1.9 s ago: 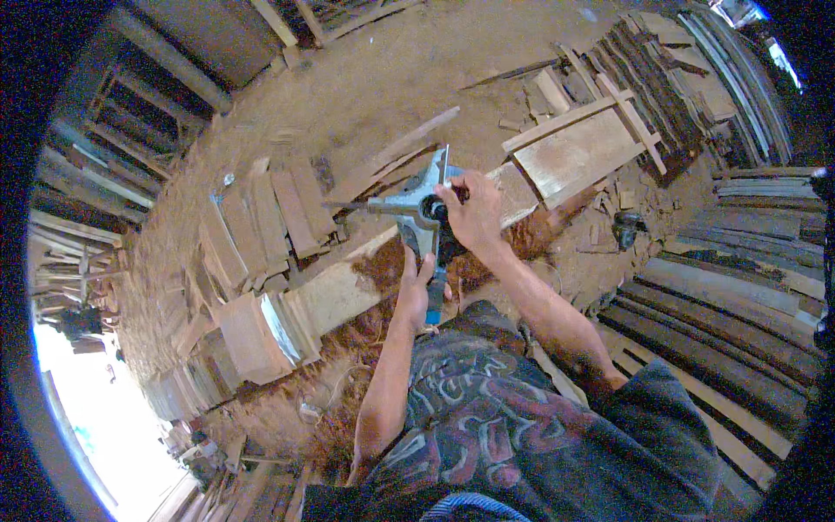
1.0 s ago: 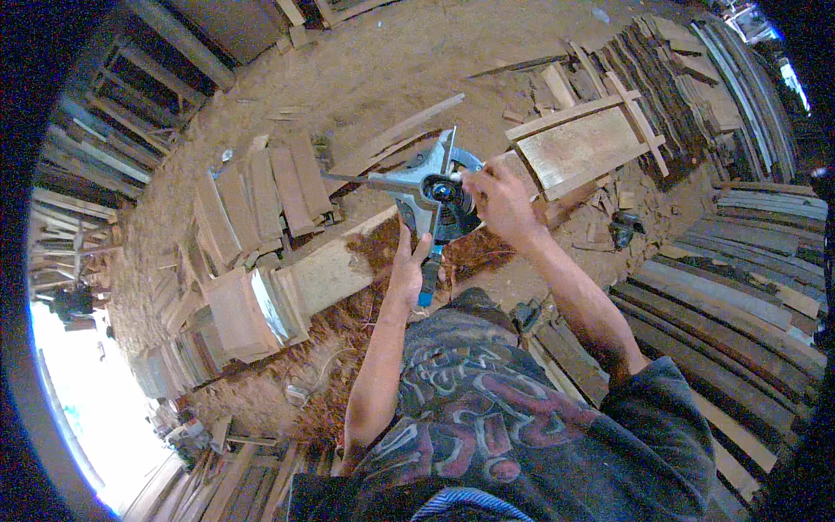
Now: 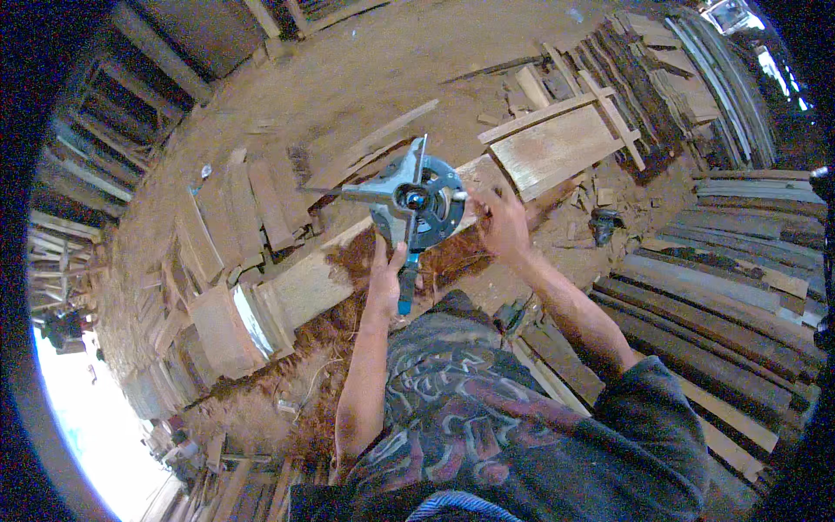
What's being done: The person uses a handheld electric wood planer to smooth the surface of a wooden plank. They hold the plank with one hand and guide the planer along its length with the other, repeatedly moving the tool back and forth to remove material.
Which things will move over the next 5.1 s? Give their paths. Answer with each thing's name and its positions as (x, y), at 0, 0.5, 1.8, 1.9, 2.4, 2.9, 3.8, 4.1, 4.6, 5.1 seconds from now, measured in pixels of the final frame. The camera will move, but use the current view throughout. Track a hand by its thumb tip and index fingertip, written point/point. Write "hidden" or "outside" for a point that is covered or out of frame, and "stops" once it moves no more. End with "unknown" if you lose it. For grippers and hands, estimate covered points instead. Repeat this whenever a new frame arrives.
blue electric wood router: (417, 209) (417, 208) (446, 192) (452, 190) (439, 194) (450, 188) (461, 189) (451, 198) (465, 203) (481, 223)
small metal wrench: (463, 196) (525, 184) hidden hidden hidden hidden hidden hidden hidden hidden
short wooden board: (222, 331) (222, 331) (217, 318) (206, 325) (194, 348) (226, 308) (217, 313) stops
left hand: (402, 241)/(385, 228) (412, 247)/(402, 237) (251, 325)/(197, 322) (218, 331)/(187, 325) (219, 354)/(182, 357) (266, 314)/(211, 311) (257, 331)/(205, 325) (351, 164)/(345, 155) (434, 163)/(435, 164) (440, 155)/(445, 166)
right hand: (477, 213)/(471, 197) (529, 181)/(529, 172) (449, 257)/(474, 230) (456, 252)/(477, 227) (441, 252)/(457, 233) (447, 250)/(475, 223) (462, 269)/(465, 247) (469, 283)/(471, 260) (492, 253)/(473, 260) (513, 310)/(498, 298)

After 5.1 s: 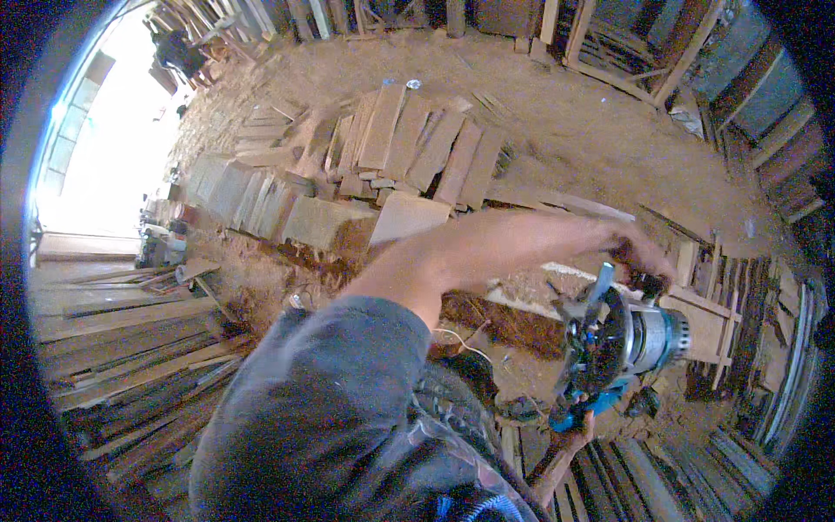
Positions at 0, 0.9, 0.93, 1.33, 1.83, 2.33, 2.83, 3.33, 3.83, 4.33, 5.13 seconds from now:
blue electric wood router: (629, 339) (479, 343) (479, 340) (455, 345) (464, 366) (457, 366) (475, 361) (494, 369) (506, 358) (503, 348) (505, 296)
left hand: (652, 278)/(642, 284) (534, 273)/(531, 277) (530, 269)/(522, 274) (516, 259)/(503, 273) (523, 285)/(496, 297) (524, 285)/(507, 294) (528, 277)/(515, 290) (437, 248)/(424, 215) (437, 254)/(423, 220) (438, 257)/(426, 221) (431, 257)/(422, 222)
right hand: (590, 410)/(583, 394) (423, 410)/(439, 402) (420, 406)/(436, 398) (401, 408)/(427, 407) (404, 423)/(427, 418) (384, 438)/(445, 417) (420, 428)/(464, 413) (425, 431)/(451, 421) (432, 428)/(450, 422) (430, 423)/(442, 423) (450, 385)/(456, 386)

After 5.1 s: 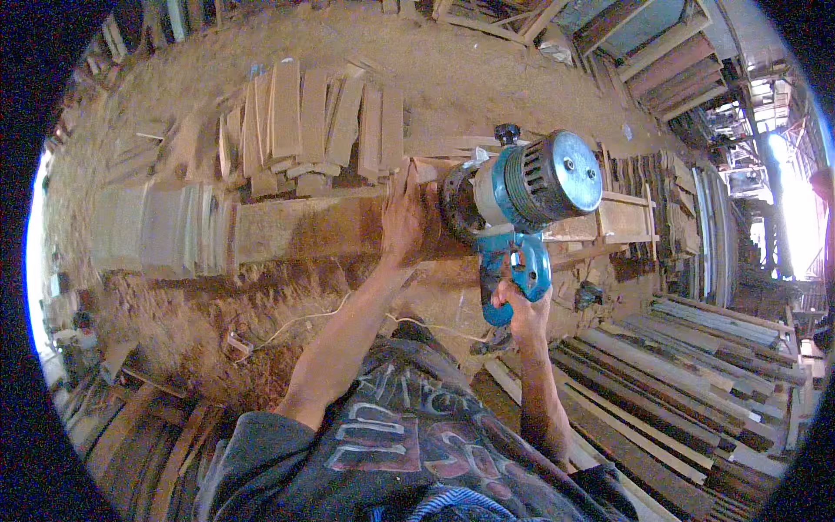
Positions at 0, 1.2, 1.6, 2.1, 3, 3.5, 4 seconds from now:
blue electric wood router: (519, 192) (517, 197) (521, 252) (524, 242) (510, 136) (591, 233) (590, 269)
short wooden board: (432, 193) (432, 193) (432, 193) (432, 193) (432, 193) (463, 194) (457, 204)
left hand: (433, 186)/(409, 160) (423, 182)/(402, 160) (425, 184)/(405, 168) (431, 186)/(409, 164) (421, 187)/(404, 159) (473, 216)/(454, 154) (461, 211)/(481, 181)
right hand: (502, 282)/(508, 280) (498, 281)/(505, 272) (489, 346)/(496, 333) (493, 338)/(499, 329) (492, 217)/(498, 210) (571, 303)/(580, 287) (565, 352)/(571, 336)

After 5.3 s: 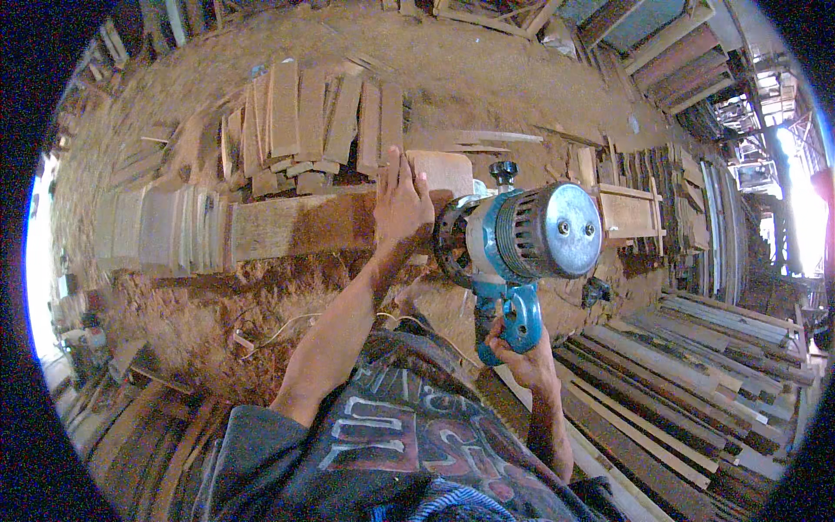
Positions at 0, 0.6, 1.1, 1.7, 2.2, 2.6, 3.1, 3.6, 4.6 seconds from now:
blue electric wood router: (517, 241) (518, 226) (515, 193) (510, 156) (501, 137) (521, 264) (517, 244) (517, 232) (510, 160)
right hand: (492, 342)/(496, 326) (489, 331)/(495, 310) (491, 301)/(494, 275) (492, 257)/(490, 246) (486, 228)/(490, 219) (492, 357)/(495, 338) (494, 351)/(500, 331) (495, 340)/(499, 324) (494, 265)/(498, 256)

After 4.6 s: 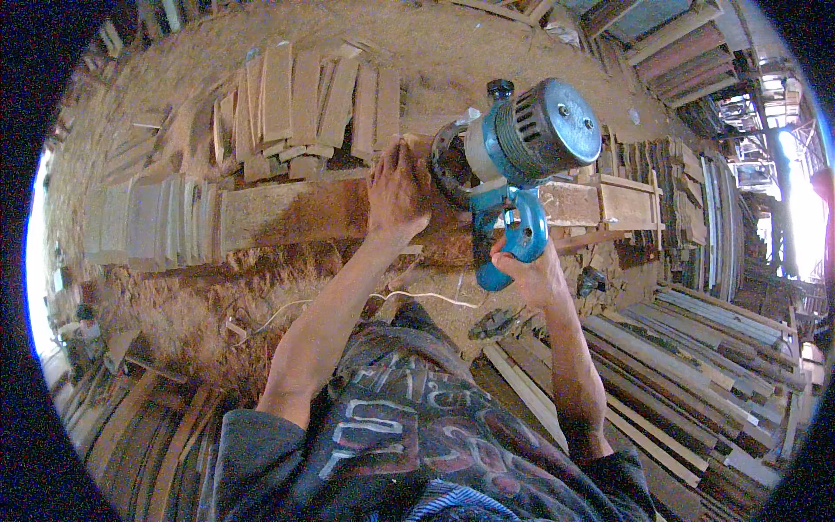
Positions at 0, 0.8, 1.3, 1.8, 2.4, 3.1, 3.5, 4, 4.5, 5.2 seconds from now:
blue electric wood router: (514, 149) (508, 116) (581, 192) (584, 307) (580, 324) (505, 238) (499, 229) (496, 228) (501, 224) (498, 177)
short wooden board: (427, 177) (427, 177) (447, 170) (283, 176) (248, 219) stops
left hand: (422, 178)/(400, 142) (413, 164)/(399, 138) (450, 185)/(410, 139) (318, 195)/(271, 160) (293, 206)/(265, 184) (433, 182)/(411, 157) (423, 177)/(412, 159) (415, 164)/(386, 138) (420, 174)/(391, 145) (411, 171)/(389, 139)
right hand: (495, 257)/(498, 247) (480, 213)/(485, 199) (571, 251)/(574, 244) (588, 327)/(587, 331) (581, 375)/(584, 372) (487, 348)/(505, 324) (468, 332)/(476, 323) (460, 335)/(465, 324) (458, 328)/(464, 318) (466, 281)/(467, 272)

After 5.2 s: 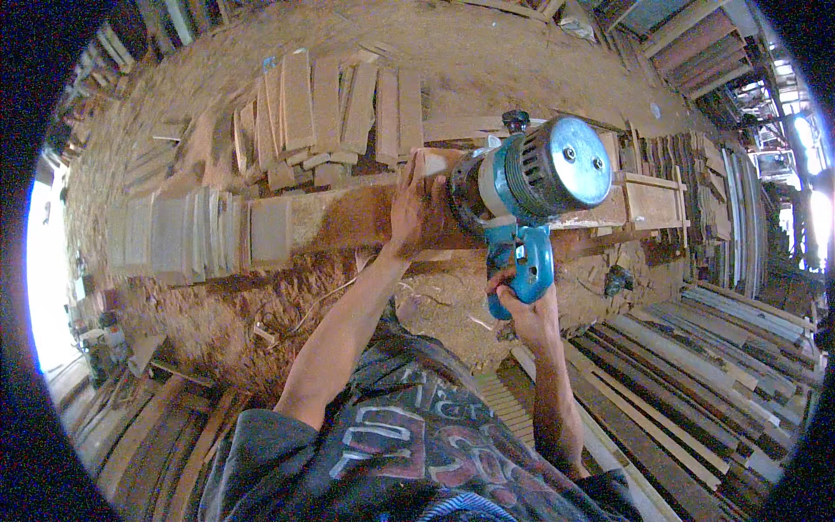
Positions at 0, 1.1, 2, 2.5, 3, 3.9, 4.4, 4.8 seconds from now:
blue electric wood router: (530, 183) (536, 229) (535, 238) (533, 205) (528, 154) (579, 233) (561, 370) (569, 331)
short wooden board: (445, 187) (445, 187) (445, 187) (445, 187) (445, 187) (465, 187) (458, 154) (471, 200)
left hand: (442, 179)/(417, 147) (437, 175)/(415, 148) (443, 178)/(418, 153) (447, 184)/(422, 153) (444, 181)/(417, 151) (465, 188)/(424, 144) (454, 192)/(524, 187) (450, 227)/(488, 235)
right hand: (501, 289)/(502, 280) (502, 324)/(511, 311) (501, 347)/(505, 333) (502, 319)/(506, 305) (501, 261)/(507, 249) (554, 289)/(560, 280) (554, 386)/(550, 388) (556, 379)/(563, 368)

